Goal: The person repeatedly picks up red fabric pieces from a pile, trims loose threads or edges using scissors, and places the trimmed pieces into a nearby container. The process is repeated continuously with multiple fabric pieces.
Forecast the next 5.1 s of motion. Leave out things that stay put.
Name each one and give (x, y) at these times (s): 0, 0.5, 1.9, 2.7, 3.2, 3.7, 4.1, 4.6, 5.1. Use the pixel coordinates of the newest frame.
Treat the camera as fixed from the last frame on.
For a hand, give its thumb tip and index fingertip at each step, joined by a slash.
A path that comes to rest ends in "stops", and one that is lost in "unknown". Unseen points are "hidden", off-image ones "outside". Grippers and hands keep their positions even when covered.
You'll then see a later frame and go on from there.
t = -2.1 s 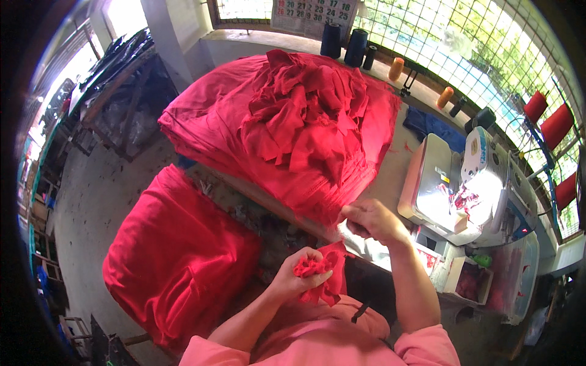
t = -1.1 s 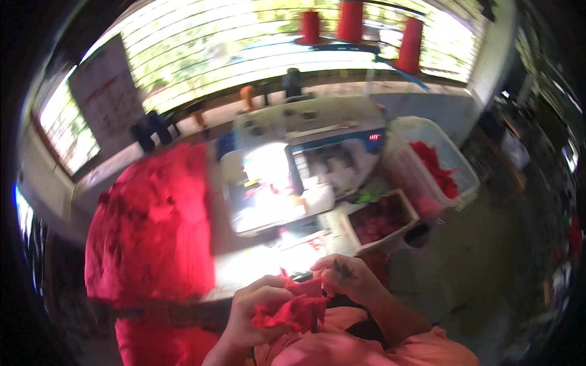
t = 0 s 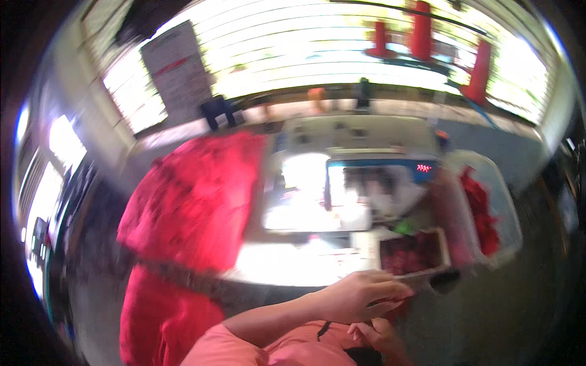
black thread snips: (312, 287) (242, 226) (286, 222) (330, 253) (308, 306) (233, 250) (245, 257) (249, 233) (255, 202)
bunch of red fabric pieces: hidden hidden (247, 223) (283, 247) (265, 294) (228, 282) (219, 289) (192, 311) (239, 251)
left hand: (394, 301)/(407, 285) (175, 219)/(156, 208) (176, 210)/(159, 199) (160, 186)/(150, 174) (237, 265)/(247, 256) (227, 278)/(220, 266) (214, 287)/(216, 278) (174, 289)/(185, 297) (242, 261)/(241, 255)
right hand: (358, 323)/(351, 318) (230, 240)/(231, 231) (265, 224)/(269, 219) (309, 255)/(313, 254) (294, 316)/(290, 306) (225, 244)/(231, 257) (238, 251)/(245, 263) (243, 301)/(246, 303) (244, 214)/(248, 220)

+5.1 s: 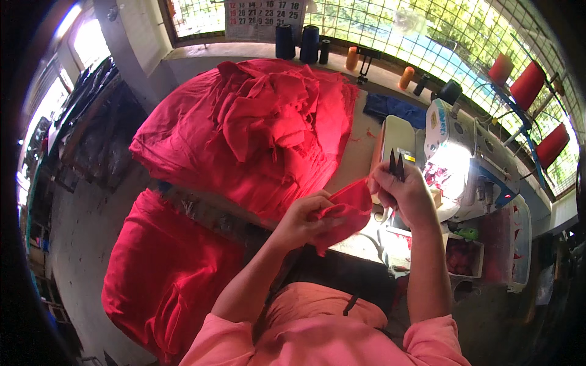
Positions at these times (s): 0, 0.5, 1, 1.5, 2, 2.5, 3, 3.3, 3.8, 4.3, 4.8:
black thread snips: (397, 167) (377, 211) (355, 224) (366, 222) (304, 154) (416, 79) (380, 204) (355, 47) (426, 69) (360, 126) (327, 107)
bunch of red fabric pieces: (344, 212) (325, 219) (332, 239) (336, 246) (274, 242) (248, 68) (237, 4) outside (258, 56) (250, 34) (269, 24)
heap of red fabric strips: (266, 112) (266, 112) (266, 112) (266, 112) (266, 112) (269, 115) (264, 116) (278, 111) (278, 113) (280, 122) (271, 121)
left hand: (336, 223)/(334, 216) (326, 229)/(328, 218) (335, 246)/(335, 236) (332, 255)/(333, 243) (266, 220)/(267, 202) (231, 60)/(227, 53) outside outside (253, 36)/(251, 36) (241, 11)/(236, 18) (253, 0)/(253, 2)
right hand: (378, 173)/(376, 181) (374, 220)/(377, 205) (355, 236)/(360, 215) (365, 231)/(367, 214) (301, 156)/(312, 141) (397, 83)/(391, 77) (366, 201)/(374, 188) (335, 53)/(335, 51) (409, 69)/(405, 72) (354, 131)/(356, 120) (313, 116)/(321, 103)

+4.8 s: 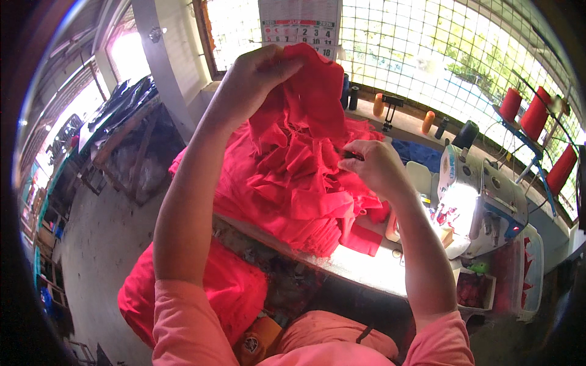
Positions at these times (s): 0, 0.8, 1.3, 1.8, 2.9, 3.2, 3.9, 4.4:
black thread snips: (353, 156) (397, 197) (424, 225) (386, 257) (357, 209) (395, 175) (382, 217) (390, 263)
bunch of red fabric pieces: (309, 87) (297, 172) (283, 218) (313, 239) (335, 284) (318, 282) (324, 283) (310, 291)
heap of red fabric strips: (307, 165) (315, 154) (305, 165) stops
left hand: (298, 67)/(296, 66) (259, 140)/(272, 132) (257, 210)/(263, 197) (304, 221)/(310, 213) (343, 277)/(342, 269) (325, 274)/(326, 260) (319, 281)/(328, 266) (308, 290)/(314, 279)
right hand: (341, 163)/(348, 152) (337, 201)/(341, 203) (407, 225)/(402, 227) (382, 263)/(388, 249) (367, 215)/(371, 216) (383, 188)/(385, 190) (370, 224)/(372, 225) (373, 265)/(378, 266)

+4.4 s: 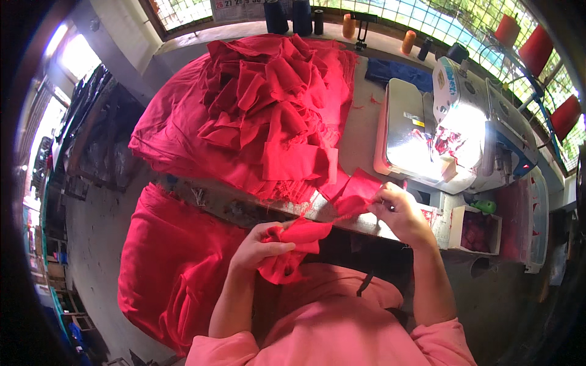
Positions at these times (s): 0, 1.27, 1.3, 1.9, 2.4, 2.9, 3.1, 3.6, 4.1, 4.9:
black thread snips: (385, 204) (352, 229) (351, 228) (334, 215) (376, 237) (410, 204) (425, 186) (340, 224) (335, 185) (359, 188)
bunch of red fabric pieces: (293, 249) (299, 257) (299, 257) (306, 266) (312, 255) (298, 253) (283, 267) (310, 271) (292, 269) (308, 228)
left hand: (290, 248)/(295, 234) (295, 249)/(296, 239) (296, 249)/(296, 239) (309, 255)/(311, 247) (328, 259)/(322, 225) (305, 252)/(293, 253) (288, 272)/(279, 263) (314, 273)/(314, 267) (296, 268)/(295, 248) (311, 215)/(314, 198)
right hand: (365, 209)/(371, 208) (352, 225)/(346, 238) (350, 225)/(345, 237) (333, 211)/(333, 222) (363, 238)/(363, 231) (349, 162)/(353, 159) (400, 193)/(399, 194) (341, 233)/(332, 230) (322, 182)/(323, 182) (325, 135)/(328, 124)

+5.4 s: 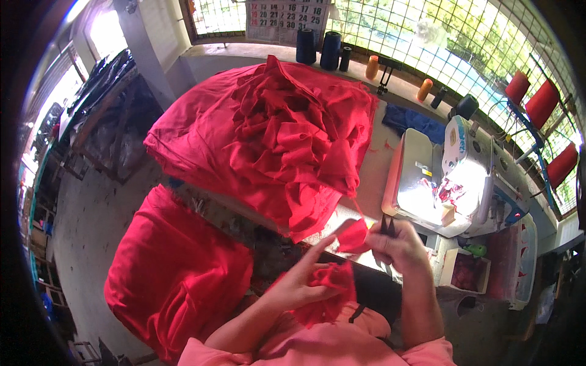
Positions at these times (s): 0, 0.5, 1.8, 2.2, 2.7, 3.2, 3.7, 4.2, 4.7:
black thread snips: (386, 228) (354, 240) (329, 231) hidden hidden hidden hidden hidden hidden
bunch of red fabric pieces: (325, 291) (337, 292) (312, 265) (372, 333) (539, 202) (524, 252) (537, 268) (534, 262) hidden
left hand: (338, 287)/(335, 244) (348, 291)/(348, 276) (320, 276)/(315, 258) (349, 349)/(364, 333) (563, 186)/(563, 168) (535, 242)/(536, 235) (534, 271)/(537, 263) (467, 322)/(476, 315) (307, 157)/(288, 124)
right hand: (369, 238)/(369, 239) (353, 232)/(347, 246) (325, 221)/(330, 235) (396, 266)/(384, 265) (406, 310)/(395, 306) (422, 320)/(417, 314) (418, 320)/(414, 313) (420, 313)/(410, 307) (337, 194)/(348, 178)

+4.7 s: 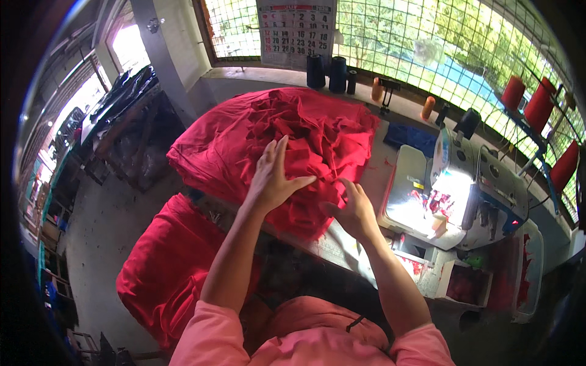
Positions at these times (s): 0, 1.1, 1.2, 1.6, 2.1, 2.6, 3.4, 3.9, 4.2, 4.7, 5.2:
black thread snips: hidden hidden hidden (408, 249) (381, 280) (345, 291) (330, 255) (357, 252) (357, 226) (340, 260) (367, 234)
bunch of red fabric pieces: hidden hidden hidden (382, 257) (335, 277) (320, 276) (311, 288) (309, 260) (321, 238) (317, 277) (312, 278)
left hand: (302, 173)/(286, 144) (279, 191)/(268, 185) (281, 186)/(272, 178) (312, 199)/(313, 200) (323, 273)/(327, 264) (321, 280)/(319, 273) (313, 293)/(312, 287) (319, 230)/(317, 225) (323, 251)/(314, 248) (308, 296)/(309, 291) (315, 273)/(326, 247)
right hand: (330, 206)/(341, 192) (317, 214)/(327, 207) (305, 221)/(315, 214) (390, 253)/(392, 233) (373, 277)/(368, 275) (348, 291)/(341, 288) (328, 253)/(327, 262) (358, 242)/(349, 248) (358, 219)/(350, 232) (336, 257)/(332, 266) (360, 239)/(367, 233)

